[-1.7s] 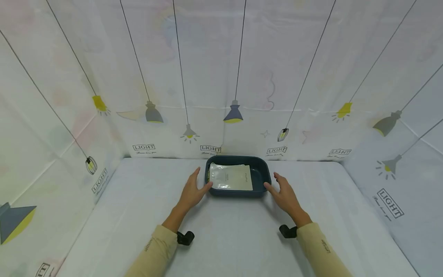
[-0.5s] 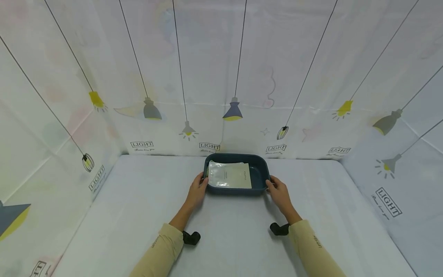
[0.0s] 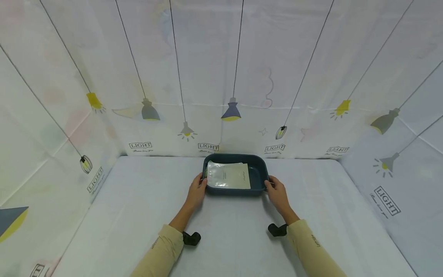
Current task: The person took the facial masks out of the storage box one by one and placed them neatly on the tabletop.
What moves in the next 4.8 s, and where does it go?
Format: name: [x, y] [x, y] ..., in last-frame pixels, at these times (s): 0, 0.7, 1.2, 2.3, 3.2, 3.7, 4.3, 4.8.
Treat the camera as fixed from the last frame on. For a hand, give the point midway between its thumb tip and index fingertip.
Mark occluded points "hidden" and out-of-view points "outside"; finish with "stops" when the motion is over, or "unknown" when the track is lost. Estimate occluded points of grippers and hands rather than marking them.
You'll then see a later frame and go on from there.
dark teal storage box: [235, 175] [221, 176] [206, 179] [191, 181] stops
cream facial mask packet: [228, 175] [215, 177] [200, 180] [185, 183] stops
left hand: [210, 175] [195, 177] [180, 180] [164, 183] stops
right hand: [270, 177] [257, 178] [242, 180] [227, 185] [233, 181] [225, 173] [211, 180] [210, 185]

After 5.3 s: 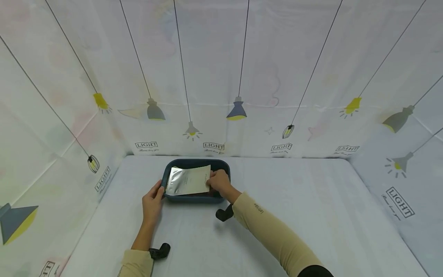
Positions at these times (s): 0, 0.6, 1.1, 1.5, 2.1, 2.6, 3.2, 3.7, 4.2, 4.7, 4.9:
cream facial mask packet: [189, 180] [192, 176] [204, 169] [217, 163] [242, 161] [253, 167] [255, 173] [255, 174] stops
right hand: [213, 181] [216, 173] [228, 167] [242, 162] [268, 161] [279, 168] [279, 173] [278, 174] [281, 178] [278, 174] [273, 169]

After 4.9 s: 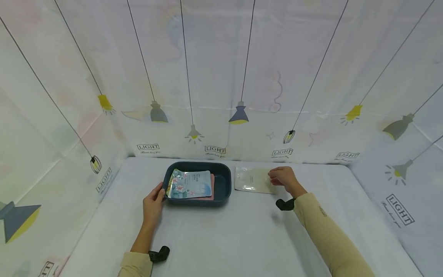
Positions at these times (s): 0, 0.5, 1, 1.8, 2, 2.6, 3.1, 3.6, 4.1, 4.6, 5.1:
blue floral facial mask packet: [189, 184] [189, 184] [189, 184] [189, 184] [189, 184] [189, 184] [189, 184] [188, 183] [189, 181] [195, 180] [204, 174]
right hand: [274, 173] [254, 162] [230, 165] [214, 185] [215, 184] [215, 183] [214, 184] [211, 184] [211, 181] [217, 178] [227, 174]

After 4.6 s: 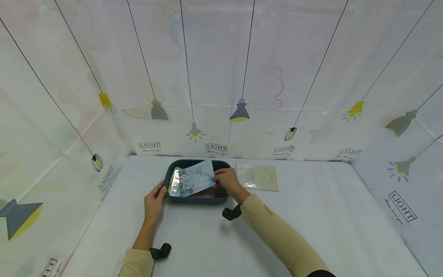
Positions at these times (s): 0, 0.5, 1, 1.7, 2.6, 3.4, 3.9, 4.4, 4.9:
blue floral facial mask packet: [196, 178] [206, 173] [222, 168] [249, 161] [277, 165] [293, 174] [299, 178] stops
right hand: [218, 176] [228, 172] [245, 168] [272, 161] [301, 166] [317, 176] [321, 180] stops

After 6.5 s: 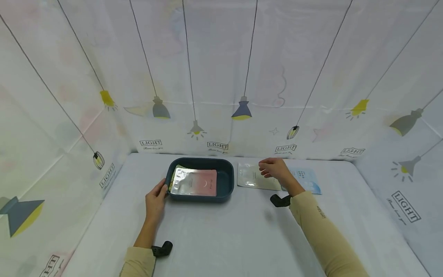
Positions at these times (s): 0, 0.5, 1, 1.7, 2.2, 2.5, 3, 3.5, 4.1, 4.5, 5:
pink and silver facial mask packet: [195, 182] [195, 182] [195, 182] [194, 182] [193, 181] [191, 180] [191, 179] [197, 175] [209, 171] [223, 175] [246, 185]
right hand: [264, 163] [238, 166] [221, 177] [217, 186] [217, 181] [215, 179] [215, 177] [220, 172] [234, 169] [250, 172] [274, 184]

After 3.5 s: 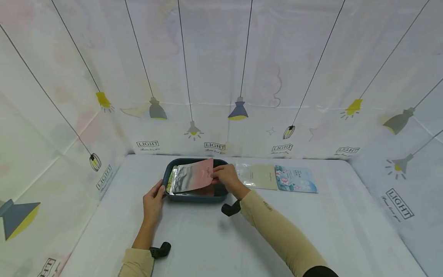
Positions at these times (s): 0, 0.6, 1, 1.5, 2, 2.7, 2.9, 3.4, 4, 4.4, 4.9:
pink and silver facial mask packet: [194, 175] [206, 171] [220, 175] [243, 185] [261, 192] [258, 202] stops
right hand: [217, 172] [231, 169] [247, 172] [270, 184] [287, 193] [285, 203] [289, 199] [275, 183] [246, 168] [229, 167] [216, 175]

